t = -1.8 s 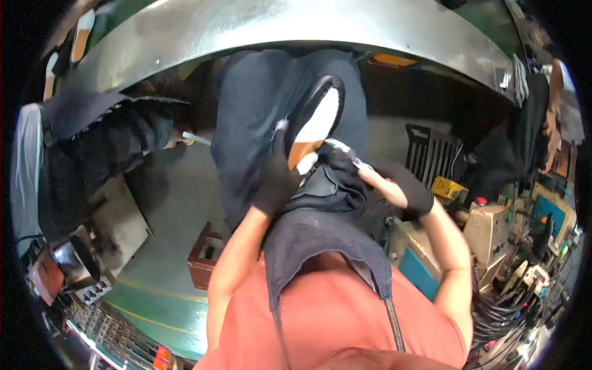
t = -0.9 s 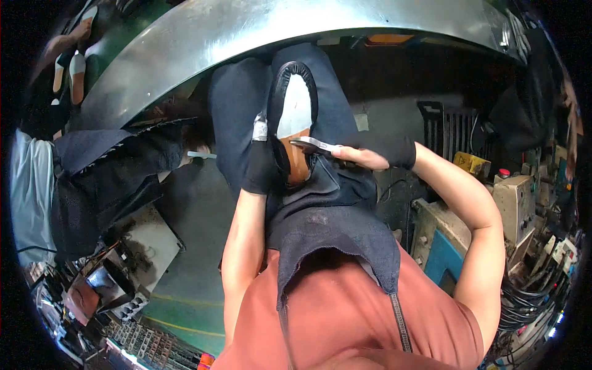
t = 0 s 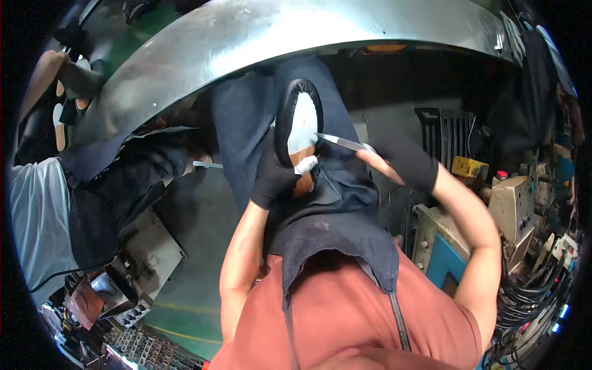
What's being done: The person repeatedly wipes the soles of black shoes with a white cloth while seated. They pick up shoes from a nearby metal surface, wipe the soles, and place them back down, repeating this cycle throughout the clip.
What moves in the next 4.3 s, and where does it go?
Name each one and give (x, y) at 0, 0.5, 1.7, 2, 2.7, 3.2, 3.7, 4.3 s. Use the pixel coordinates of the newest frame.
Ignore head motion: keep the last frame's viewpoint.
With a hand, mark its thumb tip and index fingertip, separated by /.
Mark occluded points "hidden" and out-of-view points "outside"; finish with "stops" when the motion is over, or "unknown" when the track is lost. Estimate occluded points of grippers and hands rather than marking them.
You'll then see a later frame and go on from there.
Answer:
metal lasting pliers: (346, 143) (341, 127) (328, 116) (356, 118) (311, 131) (319, 130) (306, 124) hidden
black shoe with white and tan sole: (300, 131) outside outside outside outside outside hidden hidden
black shoe with white and tan sole: hidden outside outside (250, 143) (293, 125) (286, 133) (289, 128) (306, 192)
left hand: (317, 161)/(297, 121) outside outside (231, 152)/(209, 113) (271, 68)/(294, 64) (259, 89)/(276, 74) (270, 81)/(284, 72) (255, 158)/(278, 139)
right hand: (358, 157)/(366, 158) (343, 137)/(340, 155) (338, 121)/(334, 133) (360, 123)/(349, 140) (324, 137)/(301, 149) (328, 150)/(322, 157) (313, 142)/(313, 159) (342, 230)/(335, 210)

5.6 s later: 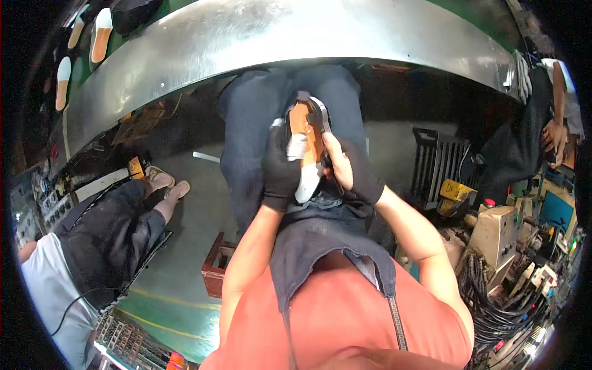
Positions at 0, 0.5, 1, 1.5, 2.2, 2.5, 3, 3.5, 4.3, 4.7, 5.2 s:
metal lasting pliers: (323, 125) (336, 141) (346, 130) (336, 174) (341, 170) (340, 155) (317, 180) (383, 163) (313, 190) (332, 150) (307, 188)
black shoe with white and tan sole: (305, 148) (319, 144) (313, 136) (310, 140) (311, 134) (315, 136) (315, 137) (281, 149) (292, 127) (312, 132) (317, 129)
left hand: (296, 137)/(283, 121) (302, 171)/(297, 146) (307, 131)/(288, 108) (315, 185)/(283, 162) (312, 163)/(304, 151) (309, 174)/(304, 160) (317, 186)/(303, 163) (282, 147)/(260, 120) (295, 151)/(276, 133) (279, 120)/(312, 127) (318, 168)/(308, 138)
right hand: (328, 137)/(326, 159) (347, 150)/(360, 155) (363, 144)/(380, 142) (347, 185)/(351, 184) (355, 181)/(363, 174) (352, 169)/(361, 167) (334, 190)/(342, 187) (386, 185)/(380, 192) (326, 203)/(337, 193) (344, 160)/(342, 172) (340, 202)/(345, 186)

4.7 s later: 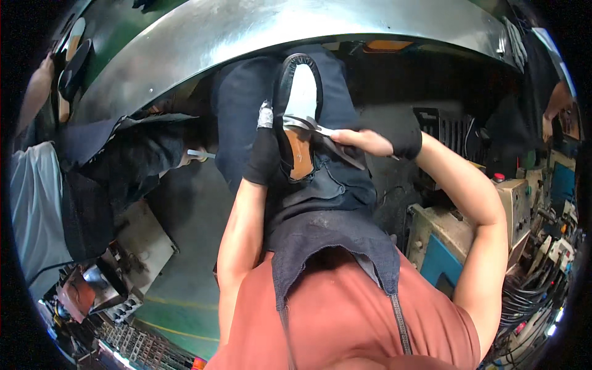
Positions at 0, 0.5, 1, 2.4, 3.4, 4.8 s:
metal lasting pliers: (319, 130) (295, 169) (337, 142) (357, 109) (290, 127) hidden
black shoe with white and tan sole: (299, 116) (304, 113) (297, 119) outside outside hidden
black shoe with white and tan sole: hidden hidden hidden (221, 101) (274, 126) (299, 179)
left hand: (264, 108)/(299, 112) (310, 152)/(297, 123) (310, 151)/(289, 115) (182, 132)/(167, 91) (248, 85)/(279, 83) (305, 194)/(253, 143)
right hand: (331, 138)/(334, 151) (330, 180)/(335, 163) (350, 156)/(354, 167) (361, 116)/(345, 133) (299, 144)/(299, 162) (329, 225)/(318, 207)

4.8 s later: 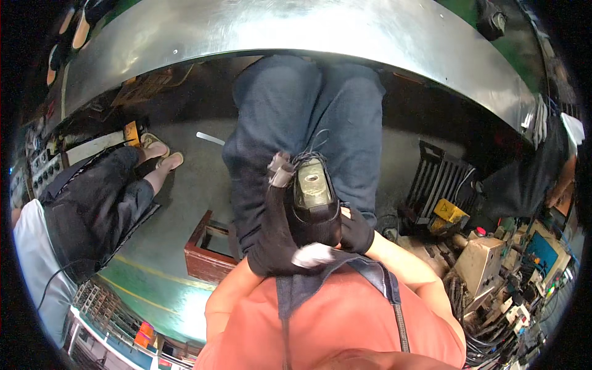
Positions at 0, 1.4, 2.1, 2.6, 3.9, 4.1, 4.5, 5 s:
metal lasting pliers: hidden (357, 152) (347, 176) (351, 181) (339, 169) (350, 172) (338, 180) (353, 152)
black shoe with white and tan sole: (314, 199) (324, 136) (319, 138) (324, 144) (331, 130) (337, 126) (329, 128) (336, 124)
left hand: (326, 224)/(284, 155) (319, 136)/(303, 110) (306, 161)/(307, 156) (312, 178)/(313, 166) (312, 151)/(303, 127) (317, 148)/(299, 119) (301, 123)/(306, 121) (323, 133)/(315, 111)
right hand: (325, 244)/(319, 224) (366, 166)/(382, 173) (353, 188)/(354, 192) (356, 202)/(362, 201) (354, 182)/(364, 170) (362, 183)/(371, 187) (353, 198)/(356, 191) (366, 169)/(376, 165)

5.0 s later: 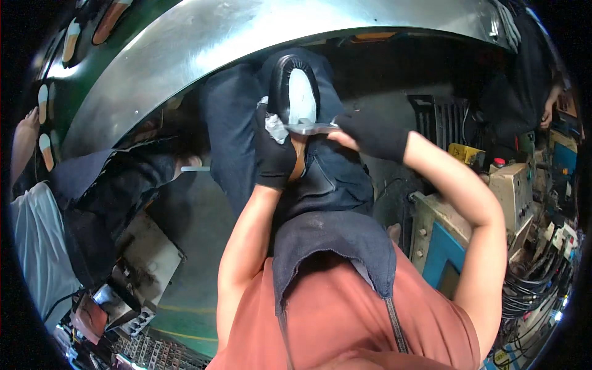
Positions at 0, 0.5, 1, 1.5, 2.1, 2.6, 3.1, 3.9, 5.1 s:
metal lasting pliers: (314, 129) (328, 145) (321, 132) (340, 153) (319, 102) (314, 107) (311, 100) (300, 141) (281, 164)
black shoe with white and tan sole: (295, 111) (287, 122) (295, 122) (303, 91) outside outside outside hidden hidden
black shoe with white and tan sole: hidden hidden hidden outside outside outside outside (279, 124) (273, 137)
left hand: (288, 124)/(274, 107) (278, 122)/(270, 103) (309, 145)/(273, 103) (314, 98)/(296, 70) outside outside outside (265, 79)/(279, 74) (259, 136)/(266, 113)
right hand: (332, 139)/(345, 132) (351, 157)/(364, 152) (344, 150)/(360, 144) (345, 159)/(341, 176) (322, 99)/(318, 122) (323, 106)/(317, 131) (319, 102)/(312, 124) (318, 153)/(304, 170) (285, 177)/(285, 185)

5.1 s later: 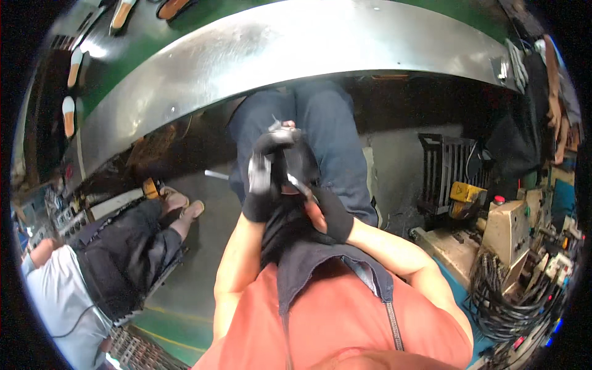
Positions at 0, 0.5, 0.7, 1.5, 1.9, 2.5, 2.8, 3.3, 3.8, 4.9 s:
metal lasting pliers: (301, 187) (308, 181) (311, 178) (323, 168) (332, 164) (332, 186) (326, 181) (295, 238) (378, 179) (319, 210)
black shoe with white and tan sole: (291, 162) (321, 214) (321, 203) (317, 155) (309, 152) (311, 161) (315, 149) (318, 154) (277, 172) (296, 137)
left hand: (290, 159)/(296, 140) (299, 228)/(278, 170) (277, 188)/(299, 169) (323, 184)/(291, 162) (296, 156)/(283, 140) (285, 194)/(304, 184) (305, 179)/(303, 174) (313, 192)/(304, 178) (261, 166)/(227, 132) (299, 153)/(278, 135)
right hand: (303, 199)/(301, 206) (341, 258)/(330, 235) (335, 242)/(322, 221) (334, 176)/(353, 171) (337, 164)/(363, 176) (344, 194)/(356, 204) (338, 194)/(350, 193) (321, 246)/(326, 230) (385, 199)/(387, 204) (329, 224)/(340, 212)

